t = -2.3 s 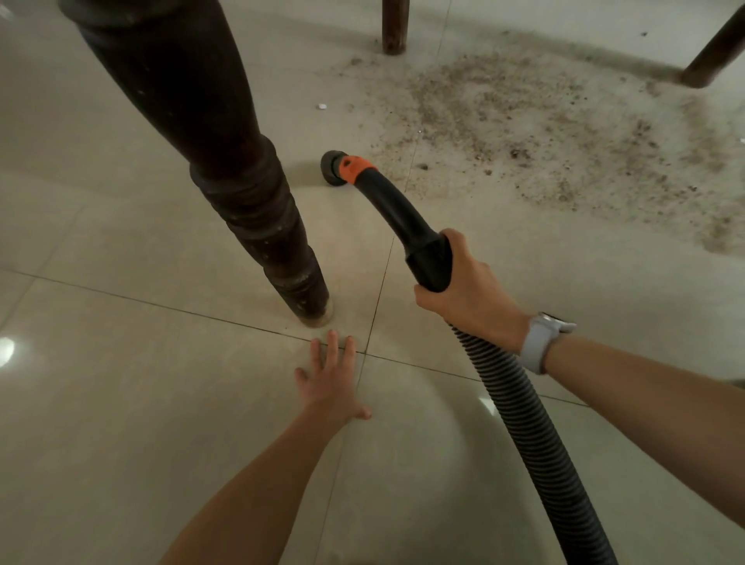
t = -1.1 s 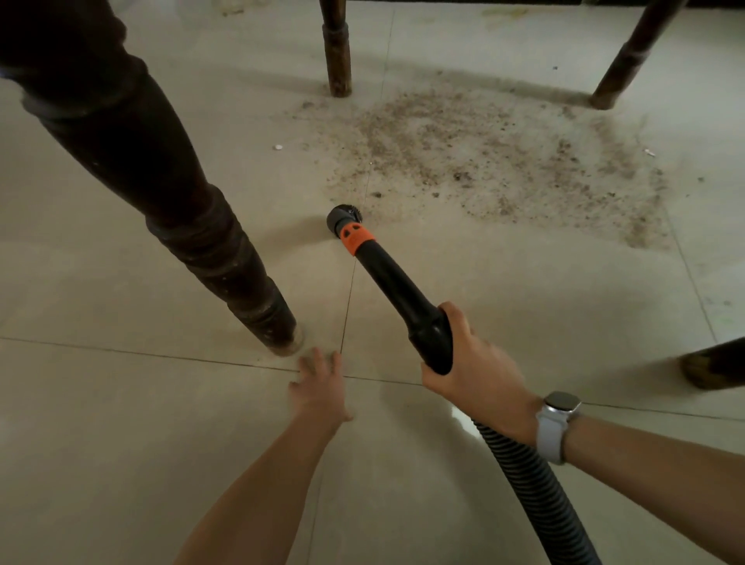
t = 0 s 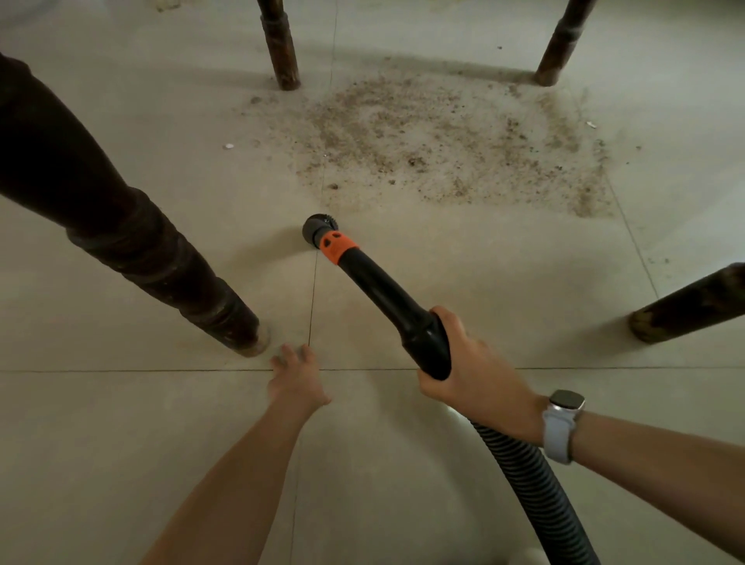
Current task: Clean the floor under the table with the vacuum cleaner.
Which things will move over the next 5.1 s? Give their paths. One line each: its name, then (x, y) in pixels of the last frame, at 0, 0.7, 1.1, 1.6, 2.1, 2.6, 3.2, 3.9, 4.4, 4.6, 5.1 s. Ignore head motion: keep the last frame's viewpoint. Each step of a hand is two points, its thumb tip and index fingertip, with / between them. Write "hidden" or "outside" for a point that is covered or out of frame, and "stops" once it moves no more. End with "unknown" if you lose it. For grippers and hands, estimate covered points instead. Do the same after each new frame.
black vacuum hose with orange-trimmed handle and brush nozzle: (419, 331) (401, 286) (416, 331) (404, 330) (495, 333) (437, 305) (403, 295) (419, 285) (428, 310) (441, 324) (482, 361)
left hand: (328, 392)/(303, 340) (331, 395)/(301, 340) (331, 395)/(301, 339) (330, 397)/(301, 340) (329, 398)/(301, 340) (330, 397)/(302, 339) (330, 396)/(302, 339) (330, 396)/(303, 339) (329, 396)/(301, 339) (328, 396)/(302, 338) (347, 371)/(323, 347)
right hand: (413, 366)/(420, 311) (389, 318)/(403, 270) (398, 368)/(413, 315) (364, 282)/(369, 250) (455, 272)/(467, 243) (407, 249)/(418, 224) (364, 249)/(369, 226) (375, 240)/(380, 217) (372, 261)/(371, 226) (384, 275)/(380, 235) (414, 305)/(406, 266)

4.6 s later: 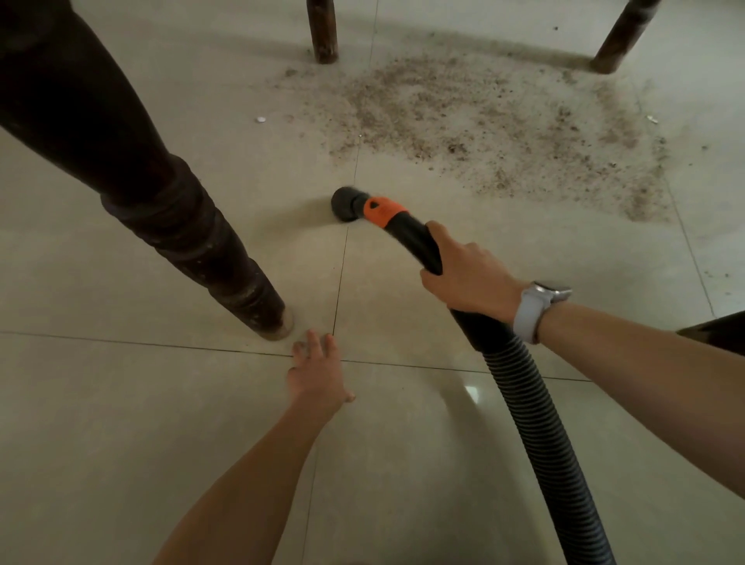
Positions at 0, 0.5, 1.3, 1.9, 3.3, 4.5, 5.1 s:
black vacuum hose with orange-trimmed handle and brush nozzle: (481, 326) (528, 370) (520, 369) (503, 301) (588, 328) (679, 347) (689, 328)
left hand: (350, 388)/(326, 326) (373, 366)/(348, 337) (527, 259)/(502, 271) (509, 222)/(483, 232) (614, 249)/(583, 247) (739, 294)/(701, 283) outside/(710, 267)
right hand: (423, 268)/(421, 225) (456, 304)/(450, 261) (503, 343)/(519, 320) (491, 314)/(514, 308) (575, 333)/(591, 336) (654, 342)/(655, 353) (674, 323)/(664, 329)

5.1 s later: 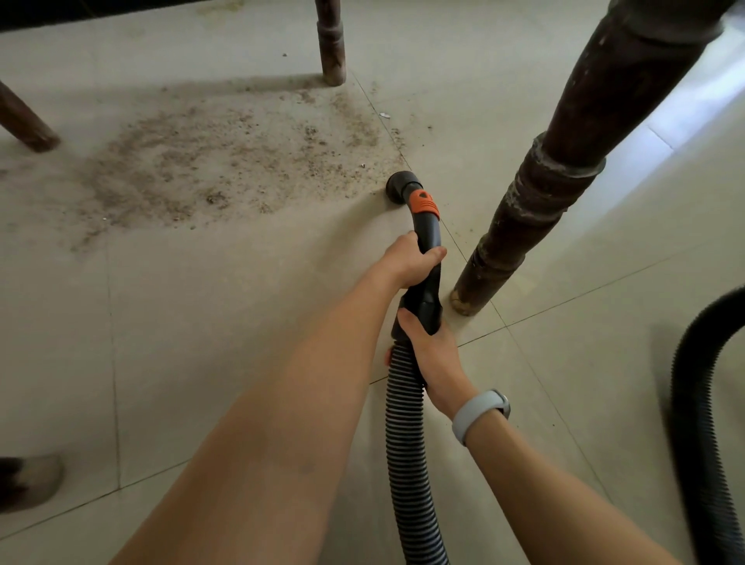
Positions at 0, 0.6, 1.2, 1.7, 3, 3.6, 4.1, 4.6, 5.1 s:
black vacuum hose with orange-trimmed handle and brush nozzle: (419, 305) (379, 315) (312, 319) (261, 325) (74, 365) (118, 343) (163, 329) (200, 316) (226, 306)
left hand: (445, 246)/(424, 242) (390, 252)/(377, 247) (310, 253)/(302, 252) (253, 254)/(250, 259) (23, 309)/(44, 309) (69, 284)/(90, 284) (120, 273)/(138, 273) (162, 257)/(178, 258) (193, 245)/(206, 249)
right hand: (395, 311)/(402, 314) (351, 327)/(364, 327) (281, 339)/(292, 338) (224, 351)/(240, 349) (25, 410)/(76, 379) (77, 377)/(124, 358) (128, 361)/(166, 345) (167, 342)/(204, 330) (195, 330)/(231, 318)

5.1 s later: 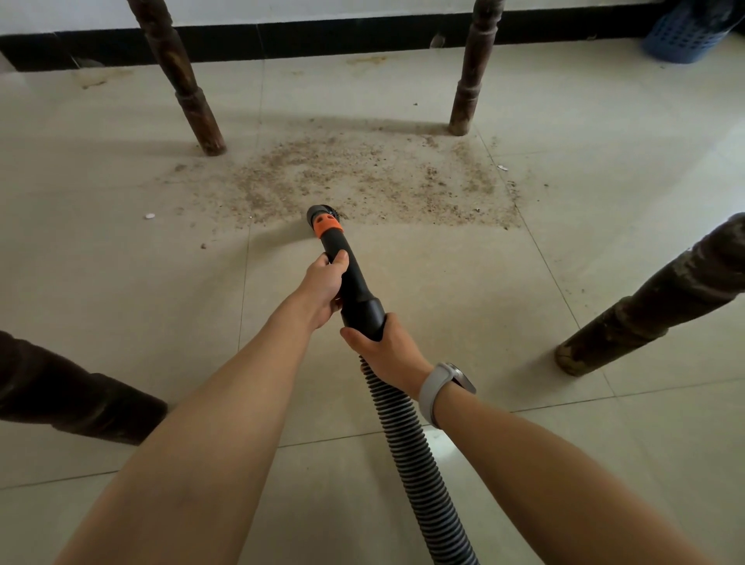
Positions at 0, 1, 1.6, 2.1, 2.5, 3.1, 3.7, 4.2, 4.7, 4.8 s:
black vacuum hose with orange-trimmed handle and brush nozzle: (362, 312) (402, 320) (432, 320) (466, 322) (476, 326) (413, 327) (259, 333) (234, 320) (278, 373) (288, 407)
left hand: (344, 253)/(350, 259) (392, 258)/(396, 262) (425, 257)/(429, 261) (461, 258)/(463, 262) (475, 262)/(475, 266) (406, 263)/(399, 266) (238, 282)/(231, 283) (202, 277)/(203, 277) (240, 319)/(241, 329) (237, 337)/(240, 343)
right hand: (342, 327)/(366, 324) (384, 332)/(405, 330) (414, 329)/(433, 331) (449, 330)/(469, 335) (459, 333)/(478, 337) (393, 343)/(407, 348) (232, 358)/(254, 360) (213, 343)/(244, 333) (244, 420)/(278, 409) (250, 469)/(292, 443)

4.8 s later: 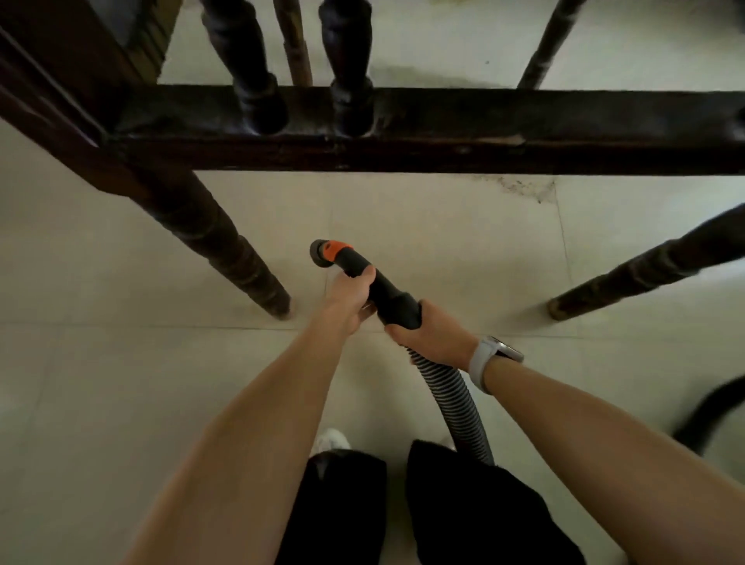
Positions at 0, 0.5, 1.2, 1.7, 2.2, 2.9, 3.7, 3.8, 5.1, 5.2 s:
black vacuum hose with orange-trimmed handle and brush nozzle: (397, 308) outside hidden hidden hidden hidden outside outside (168, 78) (174, 81)
left hand: (372, 270)/(364, 272) (364, 511)/(354, 471) unknown
right hand: (386, 329)/(402, 323) outside unknown

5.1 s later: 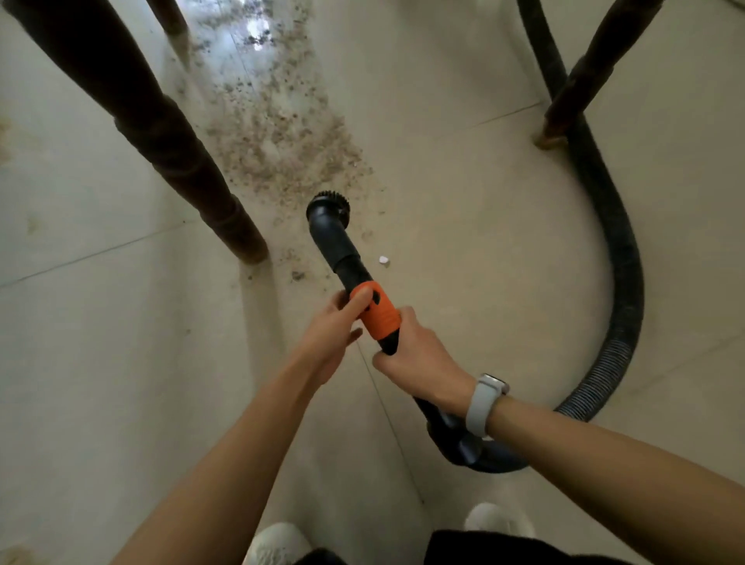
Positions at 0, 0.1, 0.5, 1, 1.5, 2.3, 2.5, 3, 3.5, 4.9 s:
black vacuum hose with orange-trimmed handle and brush nozzle: (390, 341) (385, 337) (418, 377) (464, 408) (470, 385) (464, 356) (468, 352) (470, 341) (452, 342) (469, 330)
left hand: (370, 288)/(368, 289) (364, 285)/(365, 286) (380, 331)/(384, 333) (349, 385)/(312, 349) (367, 394)/(344, 333) (338, 356)/(339, 339) (347, 352)/(347, 341) (342, 355)/(345, 341) (325, 356)/(329, 343) (333, 397)/(299, 337)
right hand: (375, 351)/(383, 323) (362, 333)/(378, 299) (385, 371)/(393, 340) (422, 400)/(430, 380) (423, 382)/(429, 363) (494, 410)/(502, 363) (498, 396)/(515, 344) (510, 386)/(524, 338) (485, 383)/(506, 332) (446, 336)/(460, 319)

